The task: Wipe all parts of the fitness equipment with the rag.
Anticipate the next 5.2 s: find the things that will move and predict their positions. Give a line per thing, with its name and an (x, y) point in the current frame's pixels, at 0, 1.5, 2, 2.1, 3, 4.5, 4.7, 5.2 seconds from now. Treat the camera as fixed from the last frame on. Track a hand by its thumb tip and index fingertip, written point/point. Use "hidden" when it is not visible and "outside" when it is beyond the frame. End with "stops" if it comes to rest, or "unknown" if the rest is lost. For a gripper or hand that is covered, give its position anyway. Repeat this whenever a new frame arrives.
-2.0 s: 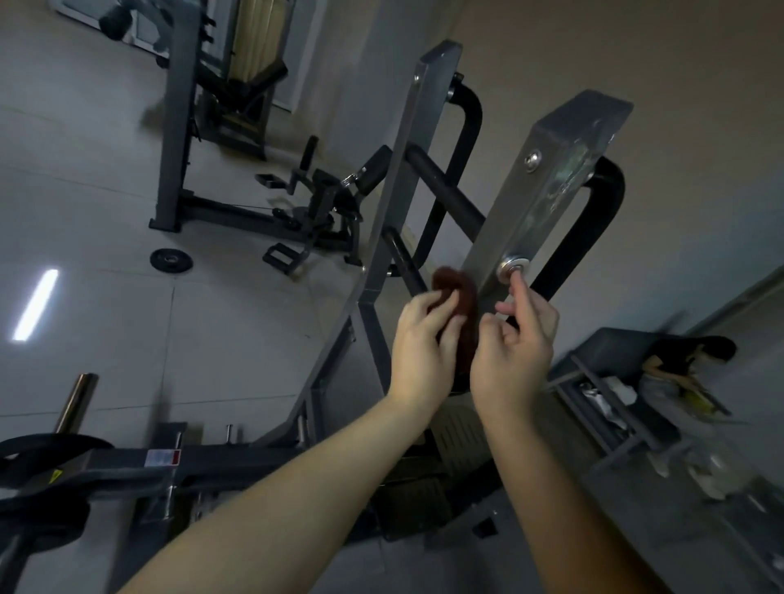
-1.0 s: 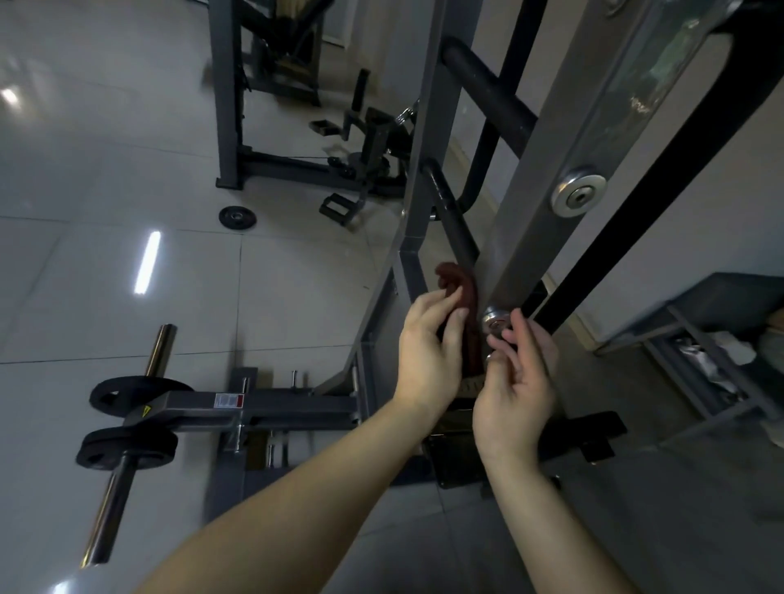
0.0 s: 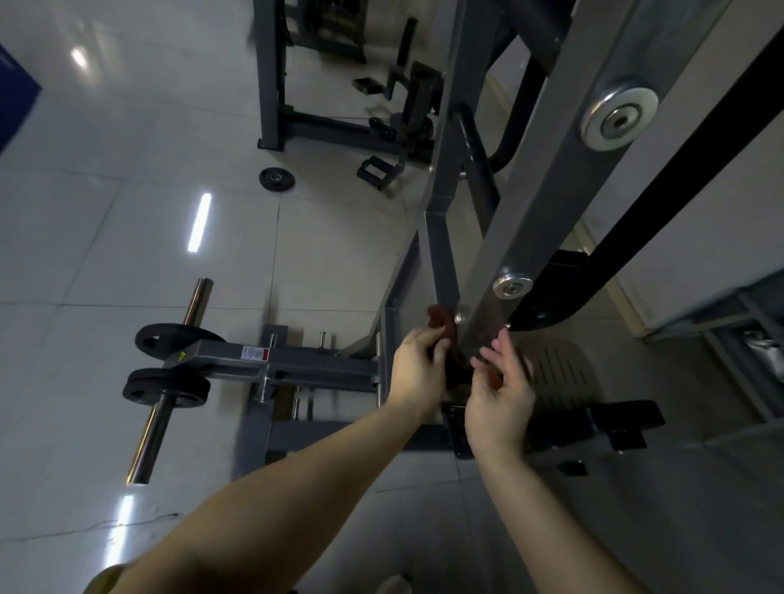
dark red rag: (447, 333) (394, 409) (359, 456) (346, 463) (354, 477) (369, 443) (371, 417) (370, 420)
left hand: (439, 339)/(447, 333) (397, 417)/(398, 414) (361, 447)/(361, 446) (349, 453)/(348, 449) (346, 482)/(341, 475) (366, 444)/(367, 443) (367, 418)/(369, 410) (369, 426)/(376, 421)
right hand: (480, 369)/(505, 329) (449, 401)/(471, 373) (378, 451)/(375, 438) (361, 456)/(356, 448) (368, 462)/(364, 452) (376, 442)/(377, 435) (395, 433)/(404, 423) (386, 427)/(411, 419)

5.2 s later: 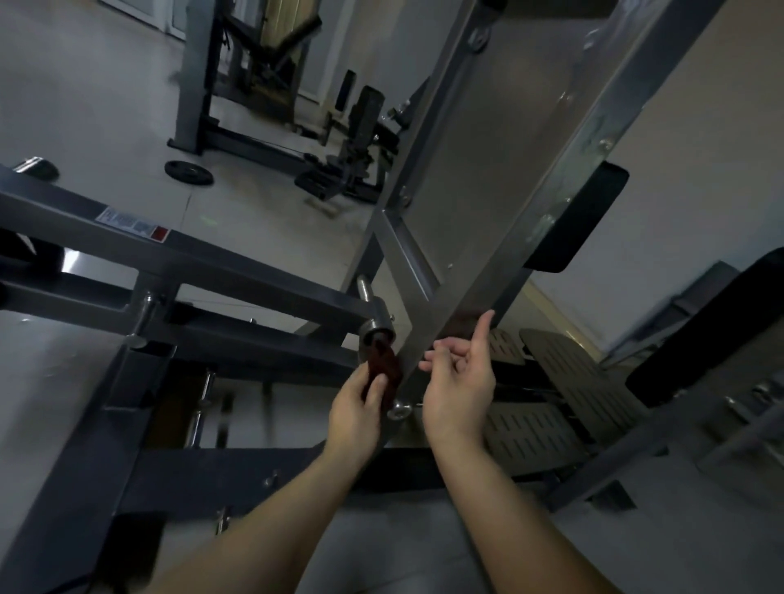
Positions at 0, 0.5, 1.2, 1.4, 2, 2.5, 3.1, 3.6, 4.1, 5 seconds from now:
dark red rag: (383, 365) (371, 394) (365, 420) (380, 383) (310, 463) (293, 476) (289, 419) (282, 407) (351, 319) (185, 282)
left hand: (383, 376)/(395, 366) (369, 403)/(378, 394) (360, 426)/(367, 407) (377, 393)/(380, 378) (307, 465)/(309, 451) (288, 479)/(287, 476) (289, 412)/(287, 411) (265, 410)/(279, 389) (201, 284)/(218, 256) (129, 233)/(138, 228)
right hand: (442, 339)/(494, 309) (433, 372)/(477, 335) (422, 414)/(444, 378) (415, 411)/(442, 377) (392, 426)/(431, 392) (380, 433)/(430, 398) (315, 383)/(293, 400) (303, 376)/(279, 385) (341, 296)/(346, 316) (210, 253)/(215, 276)

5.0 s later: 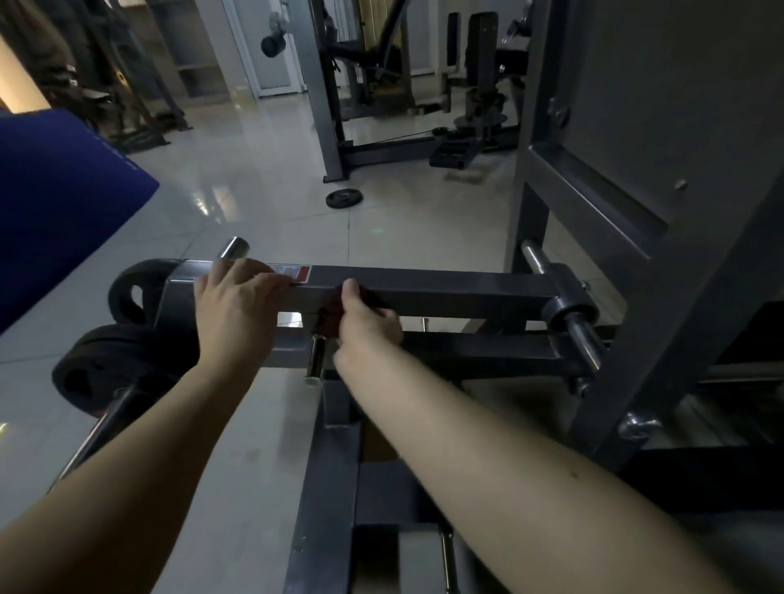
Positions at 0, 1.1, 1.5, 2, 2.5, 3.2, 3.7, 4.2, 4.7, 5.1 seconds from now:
dark red rag: (333, 316) (295, 299) (370, 303) (299, 300) (273, 312) (256, 304) (228, 301) (191, 296) (390, 330) (363, 370)
left hand: (274, 287)/(282, 278) (245, 290)/(226, 293) (245, 289)/(228, 296) (290, 314)/(294, 304) (277, 333)/(267, 319) (266, 299)/(261, 311) (248, 295)/(237, 312) (212, 294)/(200, 309) (387, 343)/(376, 323) (352, 385)/(350, 359)
right hand: (345, 280)/(359, 301) (341, 320)/(324, 316) (413, 329)/(386, 317) (314, 329)/(304, 310) (303, 339)/(284, 314) (376, 332)/(360, 304) (384, 330)/(366, 310) (382, 330)/(362, 312) (413, 326)/(409, 306) (363, 356)/(360, 347)

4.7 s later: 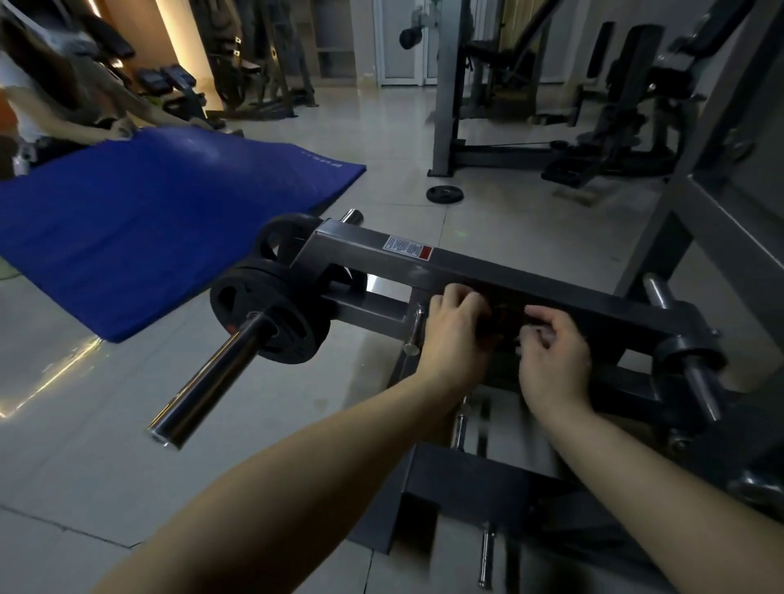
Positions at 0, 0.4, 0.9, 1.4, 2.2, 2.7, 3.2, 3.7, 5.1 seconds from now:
dark red rag: (500, 323) (468, 352) (430, 355) (556, 375) (630, 402) (680, 420) (465, 351) (648, 402) (427, 366)
left hand: (494, 334)/(489, 313) (456, 362)/(460, 339) (398, 335)/(405, 341) (422, 338)/(419, 339) (418, 337)/(416, 340) (421, 340)/(418, 338) (422, 336)/(417, 340) (420, 339)/(416, 341) (399, 366)/(401, 365)
right hand: (524, 325)/(525, 305) (470, 340)/(466, 332) (424, 345)/(423, 333) (531, 383)/(544, 379) unknown

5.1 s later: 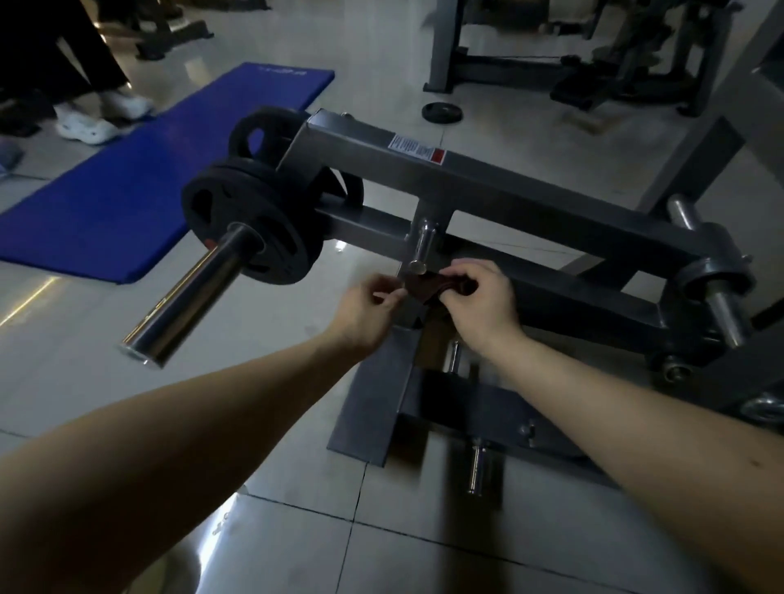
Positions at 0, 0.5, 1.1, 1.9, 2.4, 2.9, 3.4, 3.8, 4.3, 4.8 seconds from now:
dark red rag: (431, 287) (415, 334) (426, 376) (410, 446) (431, 497) (511, 402) (464, 389) (512, 421) (498, 415) (456, 499)
left hand: (400, 287)/(402, 286) (403, 312)/(414, 324) (410, 339)/(395, 347) (365, 465)/(354, 377) (403, 462)/(392, 467) (371, 456)/(373, 422) (367, 456)/(371, 418) (367, 452)/(374, 418) (359, 452)/(371, 418) (358, 444)/(374, 415)
right hand: (444, 290)/(440, 273) (412, 329)/(418, 312) (439, 358)/(433, 355) (457, 441)/(449, 394) (445, 514)/(458, 503) (518, 419)/(527, 406) (461, 414)/(458, 394) (514, 403)/(528, 402) (488, 423)/(492, 404) (449, 507)/(441, 490)

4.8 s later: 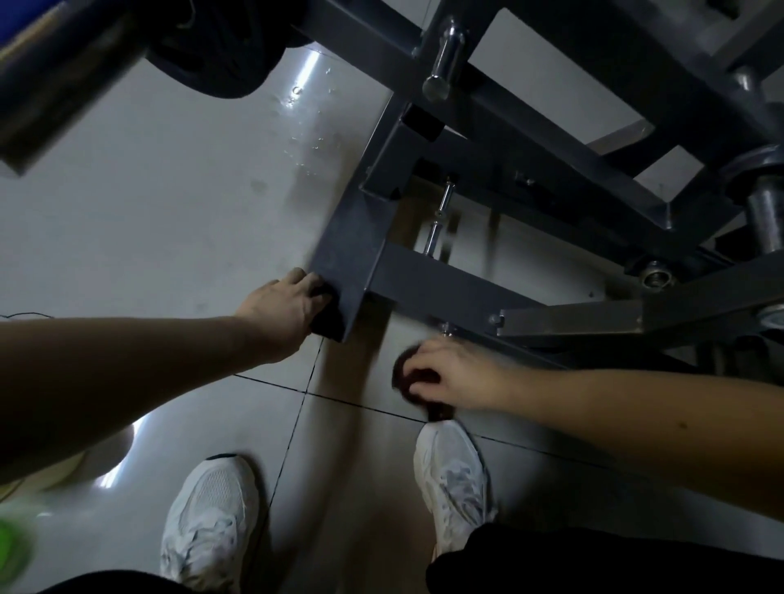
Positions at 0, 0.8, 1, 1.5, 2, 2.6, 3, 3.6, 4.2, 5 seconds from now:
dark red rag: (419, 377) (354, 257) (343, 281) (354, 214) (361, 211) (428, 263) (431, 262) (308, 296) (322, 322) (333, 328)
left hand: (319, 317)/(339, 288) (313, 316)/(311, 285) (312, 318)/(311, 289) (313, 320)/(310, 288) (312, 320)/(307, 283) (313, 319)/(324, 274) (312, 317)/(322, 275) (305, 321)/(292, 315) (293, 318)/(291, 313) (277, 329)/(300, 303)
right hand: (411, 384)/(404, 368) (344, 259)/(364, 223) (354, 298)/(346, 272) (348, 237)/(339, 208) (363, 228)/(352, 216) (425, 250)/(417, 243) (425, 252)/(419, 243) (337, 318)/(306, 305) (359, 343)/(330, 334) (346, 325)/(324, 321)

